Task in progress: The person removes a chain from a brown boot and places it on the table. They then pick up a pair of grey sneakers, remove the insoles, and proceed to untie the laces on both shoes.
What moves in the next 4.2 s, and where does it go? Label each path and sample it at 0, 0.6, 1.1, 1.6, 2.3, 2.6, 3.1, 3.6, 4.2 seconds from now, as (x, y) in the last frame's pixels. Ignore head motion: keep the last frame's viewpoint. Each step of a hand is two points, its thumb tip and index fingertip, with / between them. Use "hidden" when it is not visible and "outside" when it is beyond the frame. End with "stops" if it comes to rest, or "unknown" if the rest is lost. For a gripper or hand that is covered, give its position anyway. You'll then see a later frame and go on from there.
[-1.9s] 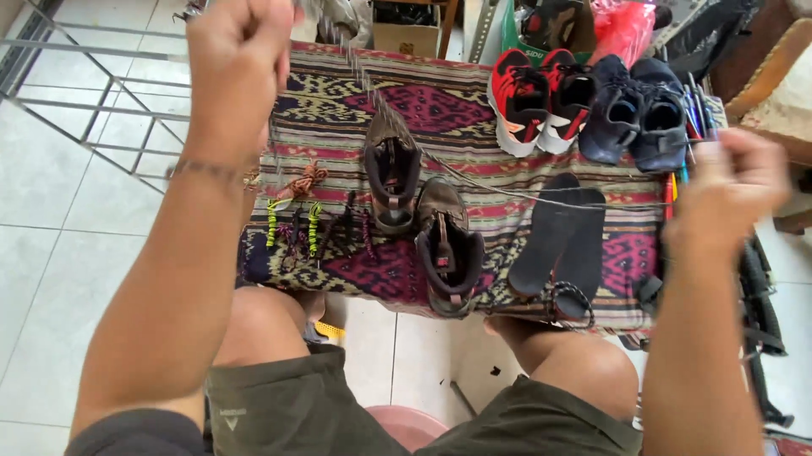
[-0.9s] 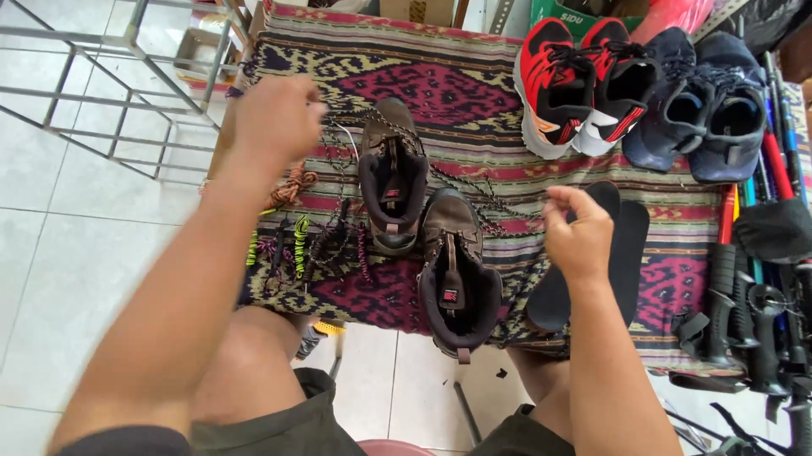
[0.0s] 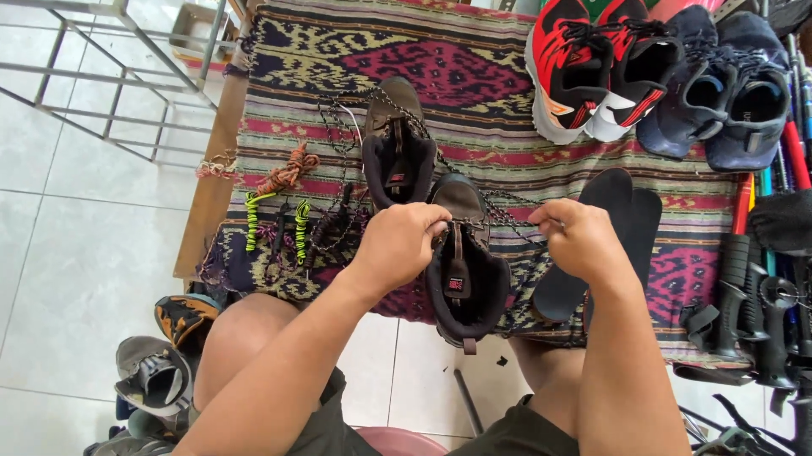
brown hiking boot: (463, 263) (467, 265) (444, 275) (448, 265) (446, 272) (441, 274) (442, 265) (442, 272) (452, 271)
dark speckled bootlace: (495, 218) (464, 208) (479, 198) (482, 198) (486, 211) (483, 208) (481, 199) (485, 201) (472, 197)
left hand: (442, 218)/(446, 226) (467, 249)/(440, 238) (418, 256)/(431, 255) (449, 243)/(449, 246) (479, 228)/(476, 238) (478, 228)/(474, 239) (459, 239)/(457, 234) (455, 240)/(449, 241) (456, 226)/(458, 229)
right hand: (545, 226)/(535, 224) (484, 217)/(481, 214) (511, 221)/(509, 216) (497, 241)/(495, 240) (499, 240)/(496, 242) (488, 242)/(486, 230) (500, 228)/(499, 230) (496, 256)/(495, 258) (475, 265)/(480, 267)

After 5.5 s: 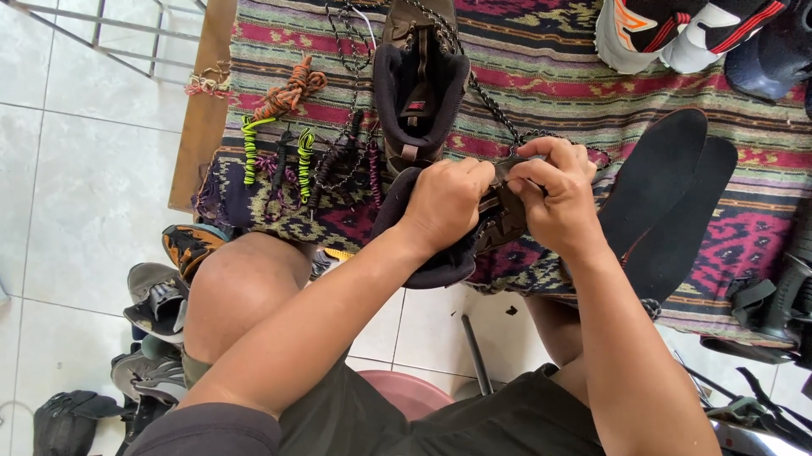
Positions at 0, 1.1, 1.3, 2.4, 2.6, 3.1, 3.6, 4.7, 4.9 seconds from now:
brown hiking boot: (472, 225) (476, 220) (474, 216) (457, 202) (453, 202) (451, 200) (443, 203) (450, 204) (455, 210)
brown hiking boot: (419, 79) (419, 79) (419, 79) (419, 79) (419, 79) (416, 61) (417, 55) (431, 67) (435, 71)
dark speckled bootlace: (514, 137) (526, 139) (539, 138) (497, 102) (491, 107) (612, 151) hidden outside outside
left hand: (472, 184)/(475, 193) (471, 186)/(481, 193) (469, 200)/(484, 196) (419, 204)/(409, 198) (426, 212)/(413, 191) (435, 186)/(429, 156) (434, 187)/(429, 156) (441, 189)/(426, 161) (446, 181)/(425, 164)
right hand: (509, 180)/(511, 181) (597, 138)/(595, 142) (622, 135)/(625, 124) (530, 173)/(535, 141) (532, 166)/(537, 147) (740, 142)/(761, 126) unknown

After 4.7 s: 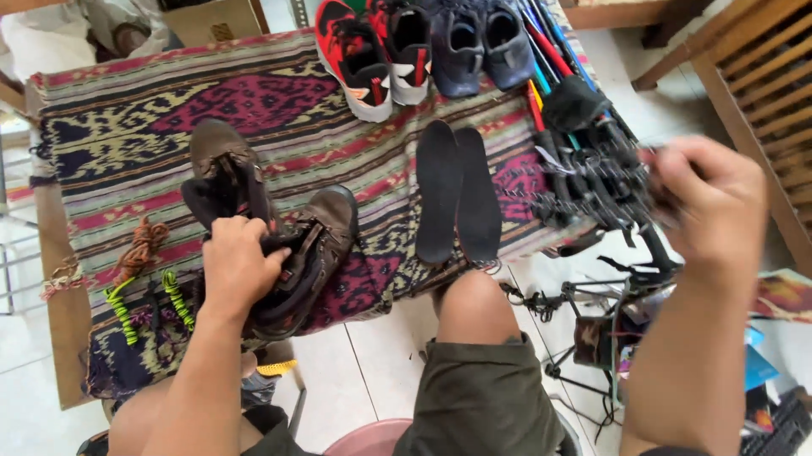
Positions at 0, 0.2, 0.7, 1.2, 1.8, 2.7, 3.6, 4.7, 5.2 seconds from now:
brown hiking boot: (304, 260) (309, 262) (338, 248) (336, 268) stops
brown hiking boot: (228, 177) (229, 178) (225, 205) (226, 211) (234, 207) (196, 202) stops
dark speckled bootlace: (596, 196) (612, 272) (479, 270) (490, 274) (494, 291) (516, 268) (318, 150) (320, 248) (368, 187)
dark speckled bootlace: (482, 266) (482, 266) (478, 269) (520, 306) (448, 333) stops
left hand: (288, 253)/(265, 239) (286, 244)/(262, 241) (304, 244)/(275, 247) (308, 252)/(283, 251) (313, 257)/(289, 254) (498, 246)/(498, 254) (246, 84)/(290, 118) (232, 128)/(280, 145) (288, 187)/(306, 185)
right hand: (652, 155)/(645, 166) (629, 248)/(621, 251) (483, 275)/(481, 264) (516, 290)/(517, 277) (477, 287)/(473, 280) (523, 243)/(514, 242) (523, 323)/(518, 322) (354, 279)/(342, 246) (422, 178)/(420, 184)

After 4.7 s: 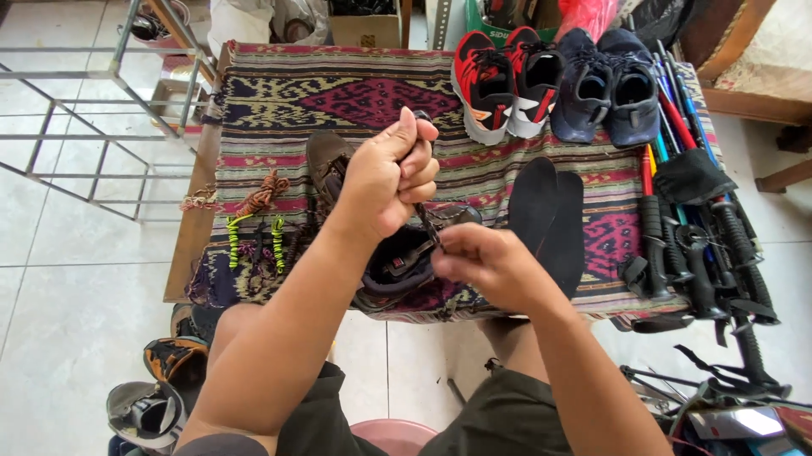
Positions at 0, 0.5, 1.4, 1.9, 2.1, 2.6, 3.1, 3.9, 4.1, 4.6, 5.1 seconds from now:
brown hiking boot: (409, 260) (409, 260) (409, 260) (409, 260) (409, 260) (431, 250) (428, 255) (419, 257) stops
brown hiking boot: (330, 171) (330, 171) (330, 171) (330, 171) (330, 171) (330, 171) (330, 171) (344, 164) (345, 161) (338, 170) (339, 170)
dark speckled bootlace: (429, 225) (471, 194) (453, 198) (395, 218) (409, 205) (462, 208) (445, 212) (428, 209) stops
left hand: (402, 106)/(432, 129) (408, 172)/(422, 175) (404, 173)/(420, 179) (391, 163)/(410, 168) (401, 171)/(413, 171) (429, 231)/(427, 234) (425, 234)/(426, 236) (389, 241)/(396, 210) (382, 235)/(397, 215) (397, 241)/(397, 215) (400, 243)/(396, 218)
right hand: (444, 264)/(441, 233) (518, 202)/(514, 207) (494, 207)/(489, 205) (395, 246)/(384, 233) (418, 217)/(413, 219) (495, 198)/(483, 196) (461, 224)/(459, 221) (452, 203)/(458, 200) (438, 209)/(444, 198) (442, 218)/(446, 210) (447, 216)/(450, 215)

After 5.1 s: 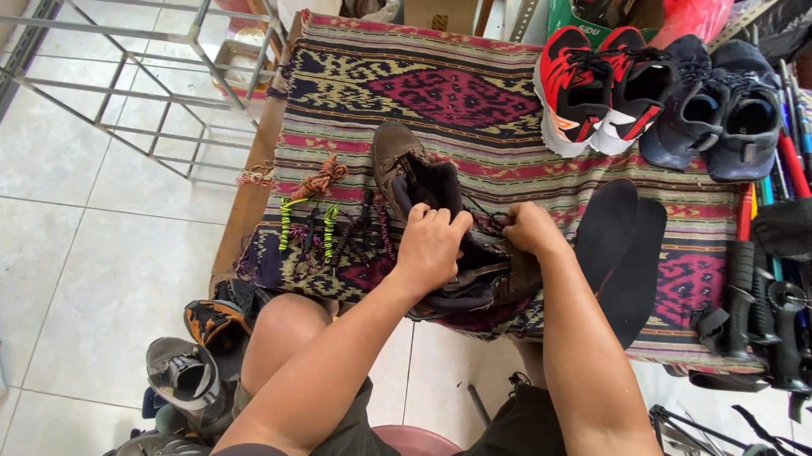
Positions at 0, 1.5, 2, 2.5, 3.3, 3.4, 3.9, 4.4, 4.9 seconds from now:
brown hiking boot: (472, 272) (489, 289) (530, 262) (239, 330) (189, 251) (207, 247) (262, 222) (260, 236) (260, 236)
brown hiking boot: (415, 175) (413, 177) (327, 220) (126, 392) (104, 290) (129, 280) (194, 223) (214, 226) (214, 226)
dark speckled bootlace: (488, 215) (632, 436) hidden hidden hidden hidden hidden hidden hidden
left hand: (459, 254)/(461, 229) (453, 263)/(470, 204) (458, 270)/(447, 235) (157, 382)/(111, 346) (146, 252)/(127, 231) (164, 246)/(151, 228) (212, 225)/(208, 208) (208, 285)/(208, 281) (131, 366)/(140, 366)
right hand: (507, 227)/(509, 227) (654, 445)/(654, 432) outside/(485, 409) (229, 446)/(216, 428) (330, 279)/(335, 253) (329, 274)/(339, 249) (341, 268)/(353, 246) stops

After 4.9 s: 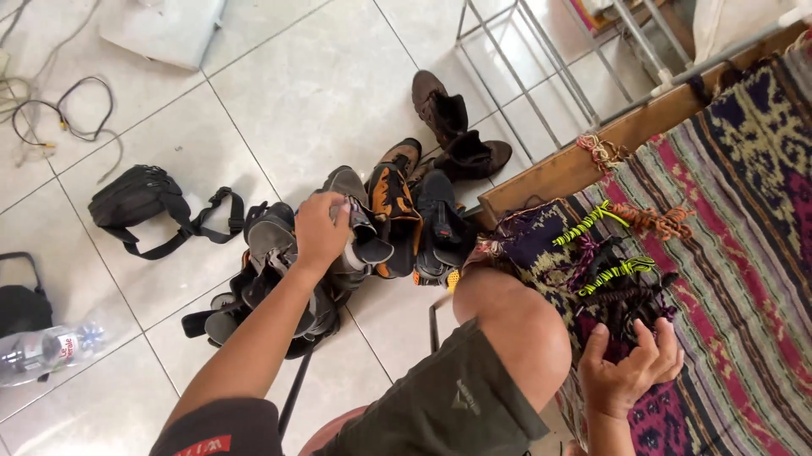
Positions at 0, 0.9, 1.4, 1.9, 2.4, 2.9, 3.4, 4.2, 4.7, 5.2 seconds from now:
grey sneaker: (355, 222) (355, 222) (349, 221) (349, 219) (527, 194) (799, 440) (720, 402) (726, 421) (695, 397) (729, 418)
left hand: (352, 204)/(353, 206) (380, 206)/(369, 205) (350, 249)/(324, 248) (337, 240)/(334, 251) (483, 270)/(468, 257) outside (757, 440)/(782, 423) outside outside outside
right hand: (605, 325)/(635, 323) (624, 345)/(654, 343) (622, 345)/(655, 344) (626, 348)/(658, 349) (714, 407)/(731, 406) outside outside/(784, 450) outside (699, 434)/(693, 424) outside

